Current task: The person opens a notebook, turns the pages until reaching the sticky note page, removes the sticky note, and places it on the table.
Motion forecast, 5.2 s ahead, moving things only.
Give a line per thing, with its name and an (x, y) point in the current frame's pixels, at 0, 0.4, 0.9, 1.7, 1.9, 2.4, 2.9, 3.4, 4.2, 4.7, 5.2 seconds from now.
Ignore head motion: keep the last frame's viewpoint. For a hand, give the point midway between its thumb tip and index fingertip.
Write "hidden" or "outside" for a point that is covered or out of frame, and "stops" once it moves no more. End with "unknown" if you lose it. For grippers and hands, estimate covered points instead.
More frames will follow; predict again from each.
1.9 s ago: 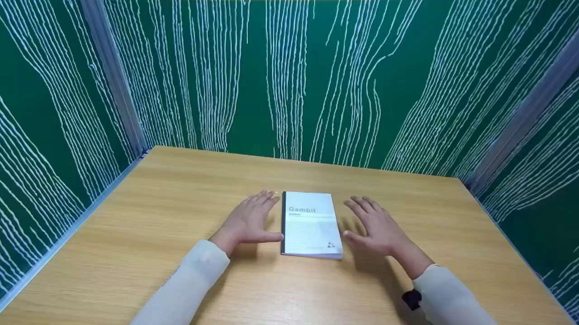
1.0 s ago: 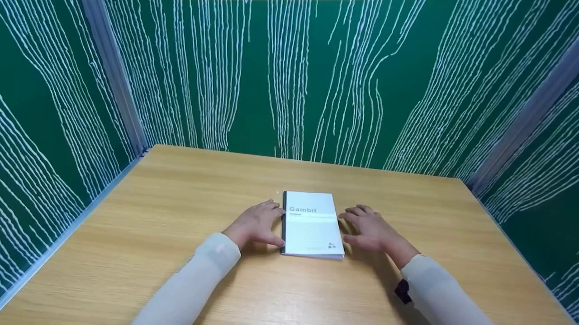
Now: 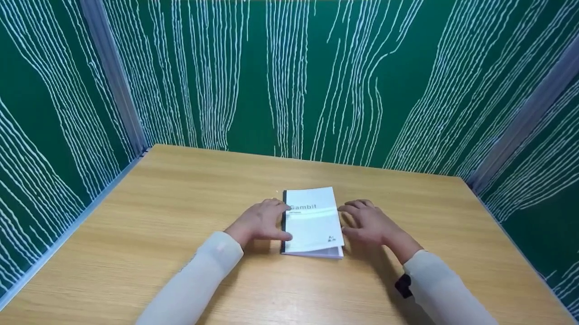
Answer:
white Gambit notebook: (312, 222) (311, 220) (309, 222) (306, 221) (306, 221) (305, 221) (303, 218) (300, 218) stops
left hand: (304, 221) (313, 213) (327, 200) (309, 189) (302, 188) (294, 189) (288, 187) (281, 185) (277, 185) stops
right hand: (351, 216) (346, 205) (328, 192) (336, 208) (342, 217) (347, 202) (343, 198) (338, 198) (336, 199) (334, 194) (321, 193)

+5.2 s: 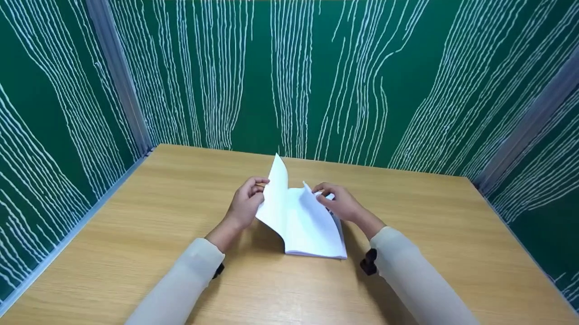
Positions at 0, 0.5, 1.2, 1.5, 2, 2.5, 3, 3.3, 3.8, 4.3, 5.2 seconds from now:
right hand: (326, 193) (314, 195) (295, 196) (319, 188) (341, 197) (344, 201) (350, 204) (348, 203) (348, 192) (326, 192) (296, 204)

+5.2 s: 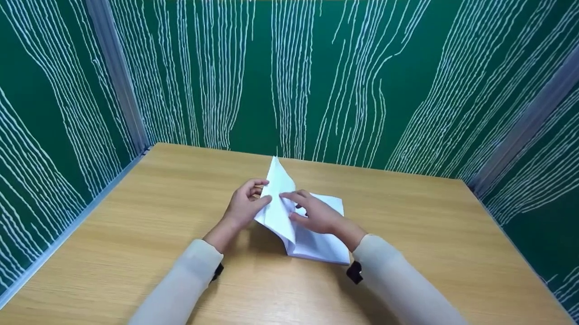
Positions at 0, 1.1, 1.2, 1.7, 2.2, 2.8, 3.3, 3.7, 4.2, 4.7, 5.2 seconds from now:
right hand: (295, 204) (349, 205) (349, 205) (348, 205) (348, 204) (331, 197) (313, 202) (304, 204) (296, 206) (325, 195) (345, 202)

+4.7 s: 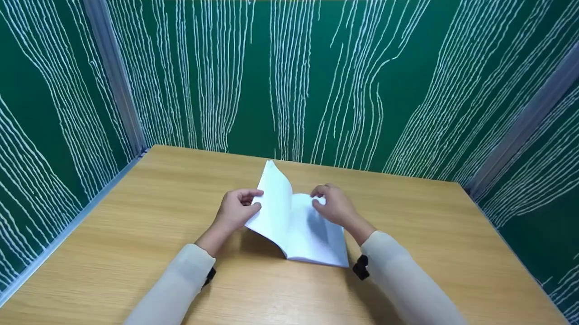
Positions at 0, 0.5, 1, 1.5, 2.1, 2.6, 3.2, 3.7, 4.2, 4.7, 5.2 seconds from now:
right hand: (323, 198) (342, 204) (345, 207) (341, 203) (328, 190) (315, 200) (304, 204) (292, 206) (289, 212) (318, 199) (340, 199)

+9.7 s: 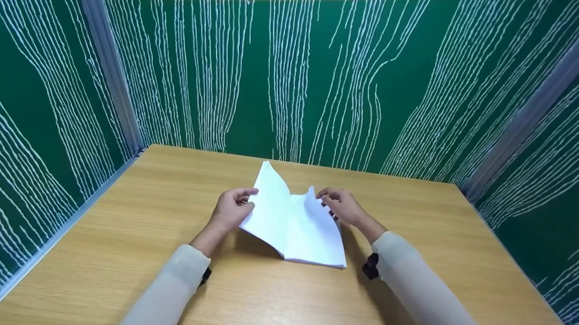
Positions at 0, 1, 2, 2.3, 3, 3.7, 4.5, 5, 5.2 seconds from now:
right hand: (331, 196) (301, 209) (317, 206) (330, 206) (345, 206) (346, 208) (336, 202) (322, 207) (314, 212)

